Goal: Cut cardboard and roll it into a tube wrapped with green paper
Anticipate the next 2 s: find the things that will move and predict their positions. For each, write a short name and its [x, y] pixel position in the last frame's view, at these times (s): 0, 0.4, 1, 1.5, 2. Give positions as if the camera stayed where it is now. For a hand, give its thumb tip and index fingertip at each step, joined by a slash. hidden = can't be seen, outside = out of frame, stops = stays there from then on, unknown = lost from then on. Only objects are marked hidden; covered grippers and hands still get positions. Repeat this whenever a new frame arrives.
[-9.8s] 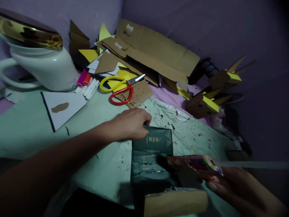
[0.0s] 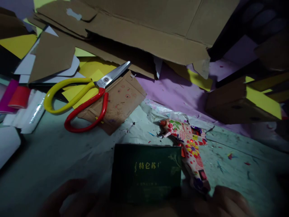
green cardboard strip with rolled brown end: hidden [149, 198] outside outside outside

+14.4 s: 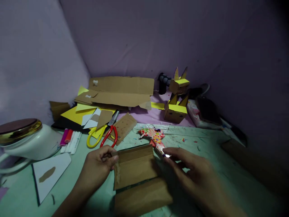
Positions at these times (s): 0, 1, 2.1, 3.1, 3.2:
green cardboard strip with rolled brown end: [142, 196] [142, 196] [142, 196] [138, 196] [136, 191]
green and brown cardboard piece with barcode: [135, 166] [130, 170] [159, 140] [139, 161] [139, 162]
left hand: [118, 156]/[116, 159] [117, 156]/[114, 161] [110, 147]/[115, 144] [120, 177]/[117, 195] [117, 171]/[116, 176]
right hand: [168, 157]/[161, 152] [144, 153]/[138, 146] [159, 146]/[165, 142] [151, 153]/[152, 148] [152, 155]/[152, 144]

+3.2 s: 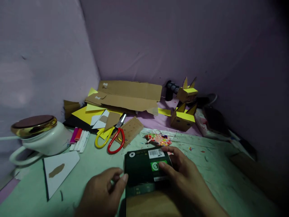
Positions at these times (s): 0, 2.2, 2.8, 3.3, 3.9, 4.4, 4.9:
green and brown cardboard piece with barcode: [147, 167] [145, 167] [145, 172] [148, 176] [147, 179] stops
right hand: [160, 161]/[160, 150] [161, 155]/[153, 158] [156, 163]/[157, 149] [156, 165]/[158, 150] [159, 174]/[160, 161] [158, 173]/[159, 161] [163, 162]/[161, 176]

